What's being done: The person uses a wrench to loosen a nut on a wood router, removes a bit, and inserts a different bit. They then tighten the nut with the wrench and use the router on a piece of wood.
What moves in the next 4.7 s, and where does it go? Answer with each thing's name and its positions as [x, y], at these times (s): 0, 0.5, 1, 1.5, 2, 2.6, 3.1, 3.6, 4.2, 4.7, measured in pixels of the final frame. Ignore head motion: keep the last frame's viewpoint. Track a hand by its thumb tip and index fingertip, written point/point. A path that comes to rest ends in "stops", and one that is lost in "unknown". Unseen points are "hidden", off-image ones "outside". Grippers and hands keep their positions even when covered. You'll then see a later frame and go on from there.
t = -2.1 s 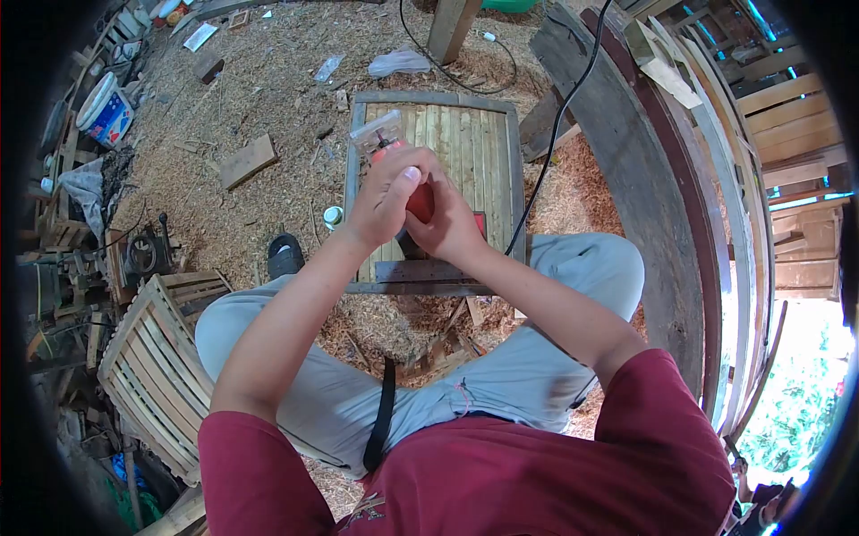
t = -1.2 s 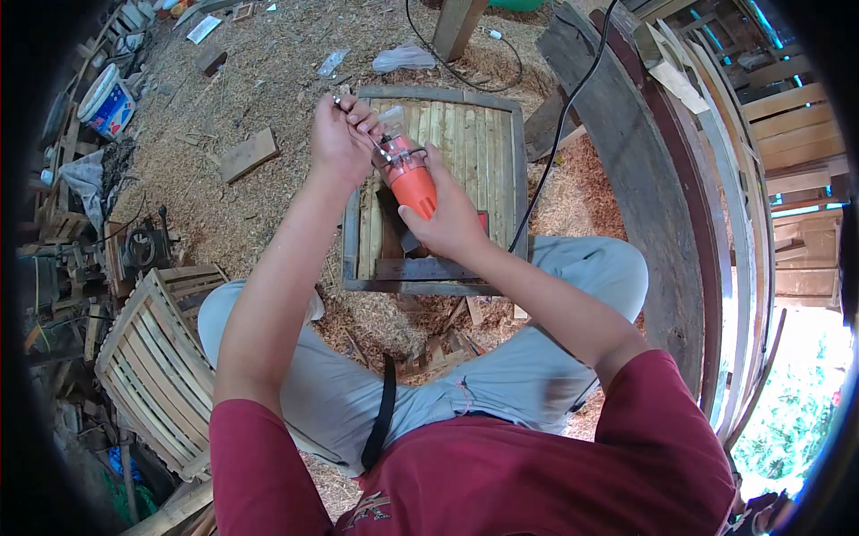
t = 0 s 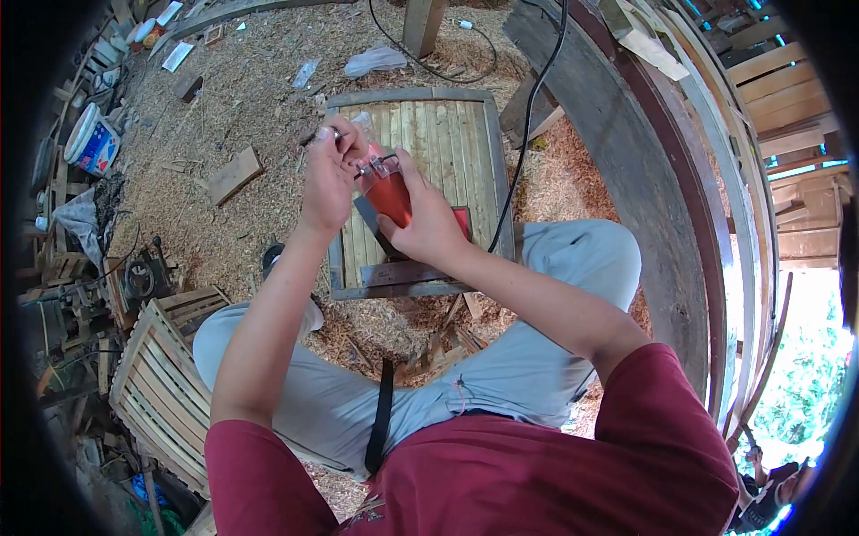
orange trim router with clear base: [384, 185] [385, 185] [381, 180] [396, 169] [447, 158] [458, 163] [417, 199] [397, 211] [394, 211] [405, 178]
small silver wrench: [331, 139] [294, 135] [260, 133] [271, 155] hidden hidden [389, 164] stops
left hand: [326, 125]/[340, 148] [371, 149]/[384, 170] [219, 112]/[238, 116] [244, 140]/[251, 132] [354, 129]/[375, 129] [298, 115]/[328, 115] [295, 153]/[303, 150] [318, 224]/[321, 211] [394, 245]/[382, 186] [412, 237]/[390, 181]
right hand: [383, 218]/[403, 148] [381, 217]/[402, 146] [378, 224]/[405, 145] [408, 214]/[417, 164] [468, 212]/[469, 145] [498, 197]/[482, 143] [478, 190]/[439, 175] [437, 190]/[416, 186] [406, 196]/[394, 195] [401, 261]/[386, 259]

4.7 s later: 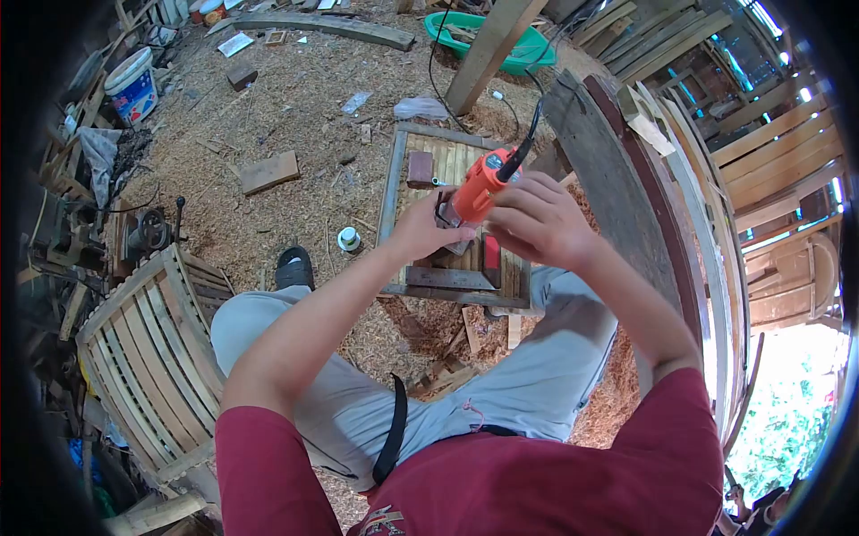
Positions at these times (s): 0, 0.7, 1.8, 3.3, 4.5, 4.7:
orange trim router with clear base: [475, 192] [479, 191] [490, 167] [494, 158] [492, 184] [483, 183]
left hand: [474, 236]/[459, 193] [420, 166]/[413, 164] [497, 152]/[490, 125] [525, 164]/[483, 117] [436, 272]/[404, 204] [436, 268]/[407, 203]
right hand: [496, 229]/[496, 218] [460, 222]/[462, 191] [462, 197]/[471, 166] [448, 200]/[460, 155] [459, 203]/[472, 177] [451, 202]/[465, 175]

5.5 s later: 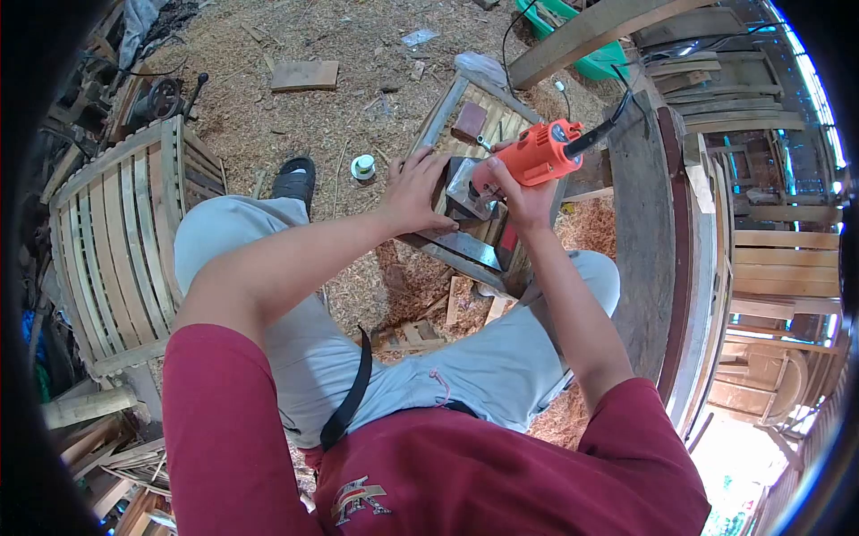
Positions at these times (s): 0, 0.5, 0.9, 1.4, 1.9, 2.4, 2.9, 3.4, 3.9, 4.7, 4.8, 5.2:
orange trim router with clear base: [528, 159] [543, 159] [581, 176] [560, 177] [524, 162] [549, 156] [535, 154] [520, 156] [518, 155] stops
right hand: [491, 163]/[516, 143] [507, 158]/[530, 139] [551, 169]/[568, 155] [520, 182]/[540, 156] [490, 169]/[506, 145] [514, 156]/[533, 133] [497, 153]/[527, 132] [486, 153]/[512, 134] [483, 154]/[510, 132] stops

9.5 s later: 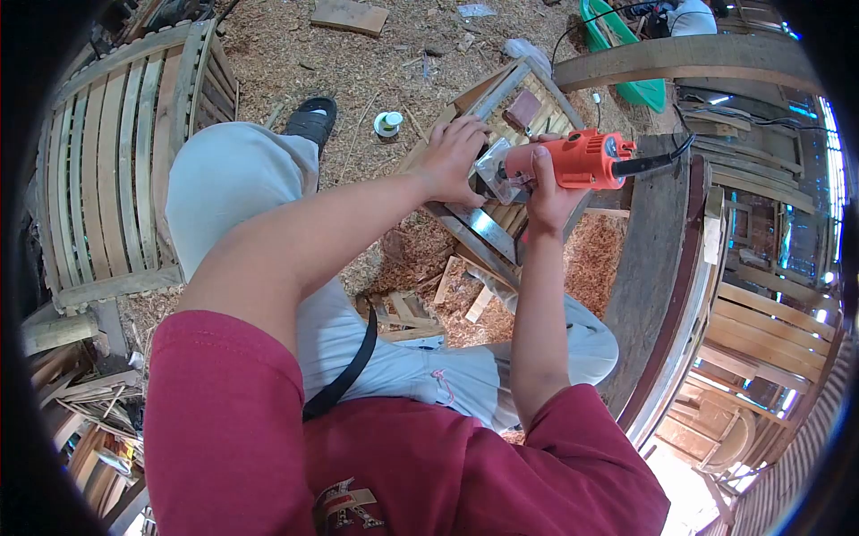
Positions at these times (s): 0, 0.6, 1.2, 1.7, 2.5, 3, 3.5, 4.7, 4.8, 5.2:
orange trim router with clear base: [566, 161] [567, 168] [567, 173] [566, 177] [585, 161] [572, 155] stops
right hand: [537, 148]/[566, 136] [535, 155]/[566, 140] [538, 163]/[566, 147] [538, 165]/[567, 150] [559, 147]/[584, 136] [545, 142]/[573, 129] stops

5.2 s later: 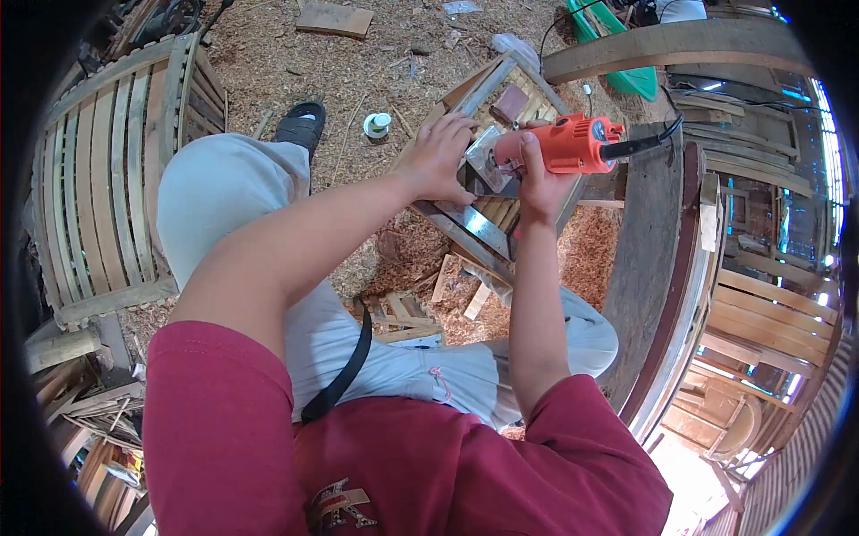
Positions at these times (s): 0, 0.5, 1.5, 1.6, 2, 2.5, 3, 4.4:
orange trim router with clear base: [556, 147] [557, 152] [562, 157] [561, 159] [562, 161] [566, 165] [569, 170] [559, 168]
right hand: [524, 136]/[554, 123] [524, 139]/[557, 126] [530, 146]/[563, 132] [530, 146]/[563, 131] [531, 149]/[565, 134] [536, 154]/[566, 141] [539, 159]/[566, 145] [527, 155]/[557, 143]

